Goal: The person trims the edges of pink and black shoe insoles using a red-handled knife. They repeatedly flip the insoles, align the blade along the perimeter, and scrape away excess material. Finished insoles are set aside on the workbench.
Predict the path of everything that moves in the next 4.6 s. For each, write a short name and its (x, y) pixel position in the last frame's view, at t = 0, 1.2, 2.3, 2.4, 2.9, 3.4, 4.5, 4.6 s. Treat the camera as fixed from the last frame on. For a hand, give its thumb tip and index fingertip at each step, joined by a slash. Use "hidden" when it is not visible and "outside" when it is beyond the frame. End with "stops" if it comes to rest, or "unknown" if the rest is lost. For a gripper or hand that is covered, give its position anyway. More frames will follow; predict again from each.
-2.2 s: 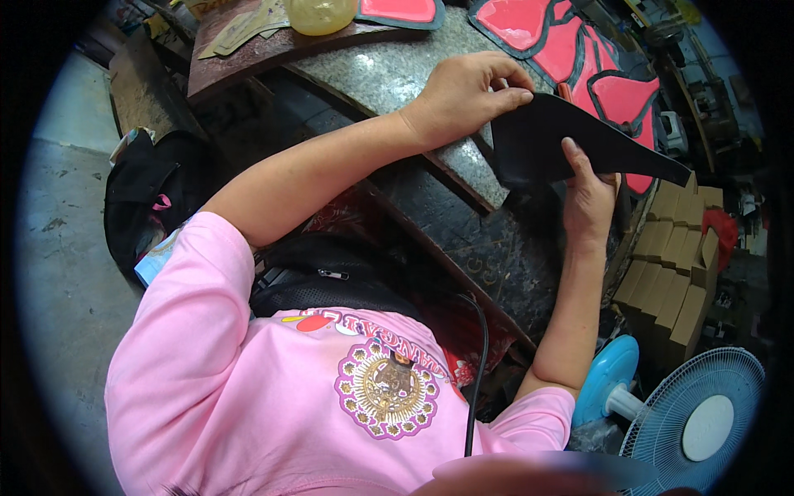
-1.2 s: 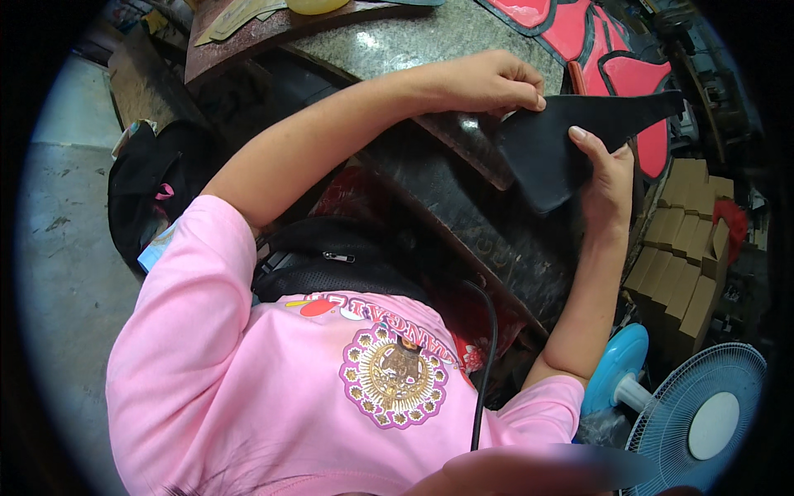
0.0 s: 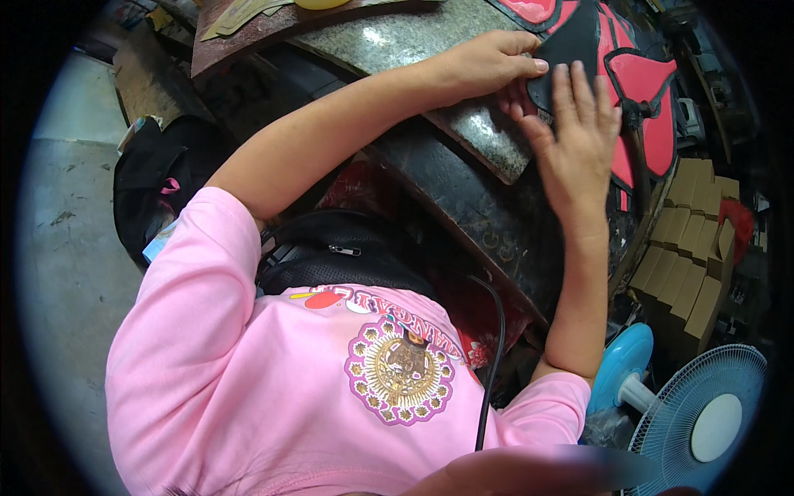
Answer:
pink and black tapered insole: (568, 56) (557, 123) (543, 133) (539, 143) (525, 161) (523, 162) (522, 169) (521, 169)
left hand: (549, 68)/(547, 77) (544, 43)/outside (531, 99)/(544, 87) (533, 103)/(545, 89) (547, 120)/(553, 105) (544, 120)/(547, 104) (541, 125)/(542, 111) (540, 126)/(541, 111)
right hand: (520, 116)/(566, 64) (618, 143)/(629, 75) (594, 112)/(592, 97) (591, 113)/(590, 99) (573, 110)/(572, 109) (569, 107)/(566, 104) (564, 108)/(562, 106) (562, 108)/(561, 107)

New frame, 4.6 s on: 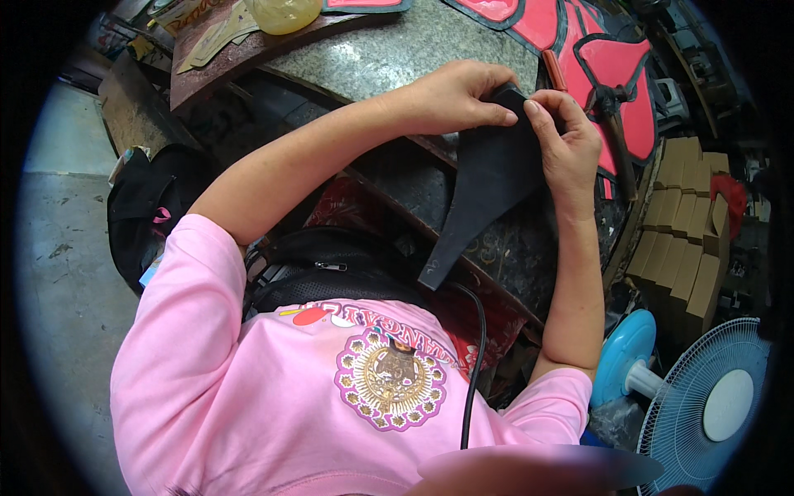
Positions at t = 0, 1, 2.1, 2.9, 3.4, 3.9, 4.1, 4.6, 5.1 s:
pink and black tapered insole: (496, 167) (503, 137) (537, 117) (480, 138) (462, 118) (457, 105) (460, 106) (481, 112) (478, 107)
red-handled knife: (557, 81) (557, 81) (557, 81) (567, 86) (574, 75) (582, 63) (598, 80) (607, 76) (535, 35)
left hand: (511, 121)/(511, 106) (512, 75)/(510, 80) (487, 76)/(518, 50) (461, 84)/(473, 43) (437, 68)/(432, 45) (426, 54)/(416, 49) (427, 57)/(418, 50) (451, 82)/(448, 67) (459, 75)/(448, 64)
right hand: (531, 100)/(531, 100) (570, 89)/(550, 85) (559, 104)/(559, 72) (569, 112)/(580, 104) (561, 54)/(580, 44) (554, 71)/(575, 63) (572, 75)/(587, 67) (567, 61)/(580, 55) (490, 45)/(504, 37)

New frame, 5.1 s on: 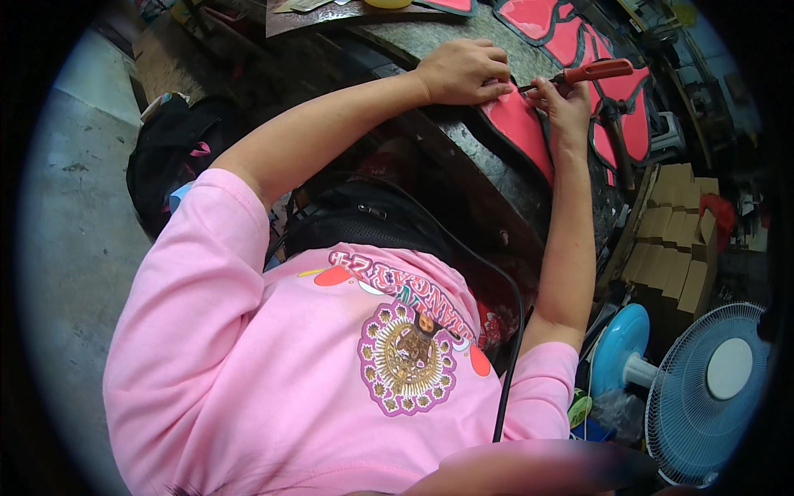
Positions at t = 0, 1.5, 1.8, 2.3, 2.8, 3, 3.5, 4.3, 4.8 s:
red-handled knife: (578, 74) (545, 32) (592, 69) (576, 61) (580, 63) (564, 51) (568, 50) (589, 75) (580, 63)
left hand: (510, 93)/(501, 82) (511, 81)/(515, 68) stops
right hand: (539, 74)/(551, 71) (523, 56)/(538, 49) (546, 62)/(558, 67) (537, 61)/(550, 64) (538, 60)/(549, 64) (529, 59)/(541, 55) (532, 58)/(544, 60) (548, 65)/(557, 70) (537, 63)/(550, 63)

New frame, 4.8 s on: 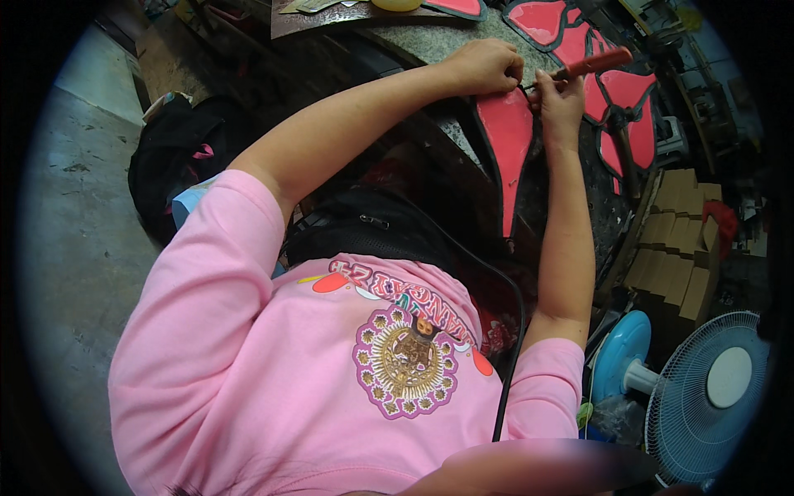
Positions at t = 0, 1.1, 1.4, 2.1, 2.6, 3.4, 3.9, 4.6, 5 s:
pink and black tapered insole: (505, 130) (502, 130) (503, 131) (500, 131) (500, 130) (506, 121) (519, 110) (507, 53) (510, 115)
red-handled knife: (579, 68) (583, 73) (569, 63) (574, 67) (574, 68) (596, 157) stops
dark claw hammer: (624, 149) (624, 149) (624, 149) (624, 149) (624, 149) (624, 149) (623, 140) (640, 140) (657, 110)
left hand: (513, 84)/(514, 77) (507, 83)/(508, 78) (508, 78)/(509, 74) (503, 78)/(508, 79) (500, 77)/(506, 79) (507, 74)/(516, 65) (491, 117)/(515, 107) (508, 25)/(508, 26) (486, 139)/(511, 136)
right hand: (535, 68)/(549, 69) (540, 65)/(549, 71) (525, 65)/(541, 65) (529, 66)/(544, 68) (528, 66)/(541, 68) (602, 188)/(613, 173) (621, 146)/(634, 140) (646, 154)/(645, 145) (652, 135)/(656, 116)

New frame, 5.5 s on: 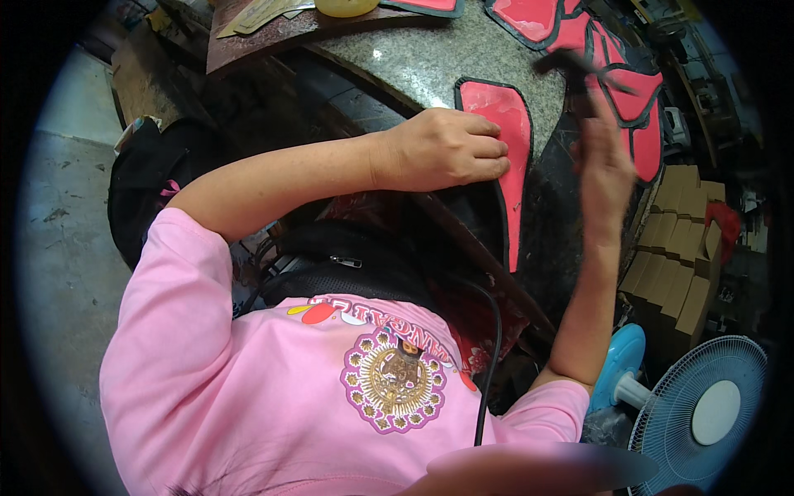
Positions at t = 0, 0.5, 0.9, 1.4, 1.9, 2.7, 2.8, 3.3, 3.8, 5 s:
pink and black tapered insole: (506, 139) (507, 140) (505, 140) (505, 137) (505, 138) (507, 134) (509, 131) (506, 132) (487, 102) (471, 107)
dark claw hammer: (583, 97) (533, 99) (512, 96) (568, 81) (560, 112) (573, 131) (587, 131) (569, 102) (557, 132) (591, 170)
left hand: (479, 167)/(505, 162) (479, 166)/(503, 162) (473, 168)/(496, 162) (477, 166)/(500, 161) (483, 165)/(504, 158) (484, 157)/(505, 148) (485, 157)/(506, 147) (491, 178)/(507, 151) (476, 139)/(479, 112) (476, 147)/(500, 117)
right hand: (576, 122)/(581, 97) (546, 113)/(551, 88) (528, 110)/(530, 81) (571, 104)/(574, 78) (580, 121)/(580, 102) (585, 147)/(587, 125) (597, 149)/(601, 123) (583, 120)/(589, 97) (573, 147)/(575, 123) (600, 194)/(609, 167)

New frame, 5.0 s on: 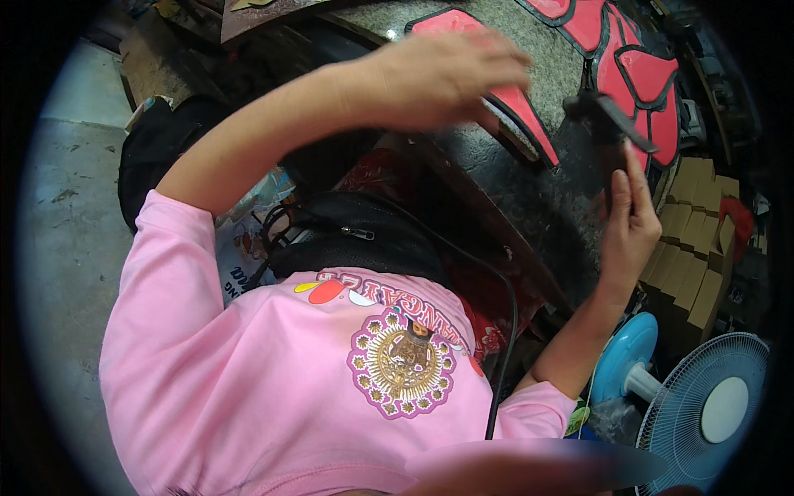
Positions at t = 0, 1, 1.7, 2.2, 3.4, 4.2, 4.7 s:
pink and black tapered insole: (490, 74) (461, 83) (467, 71) (467, 71) (508, 81) (514, 73) (514, 73)
dark claw hammer: (609, 146) (624, 162) (571, 131) (573, 139) (575, 132) (564, 115) (576, 76)
left hand: (495, 117)/(518, 88) (442, 80)/(458, 59) (476, 67)/(488, 41) outside (489, 70)/(499, 58) (511, 29)/(518, 6) outside
right hand: (618, 170)/(626, 144) (630, 188)/(639, 161) (586, 146)/(586, 123) (583, 157)/(585, 132) (592, 156)/(596, 132) (582, 144)/(587, 117) (584, 106)/(588, 80)

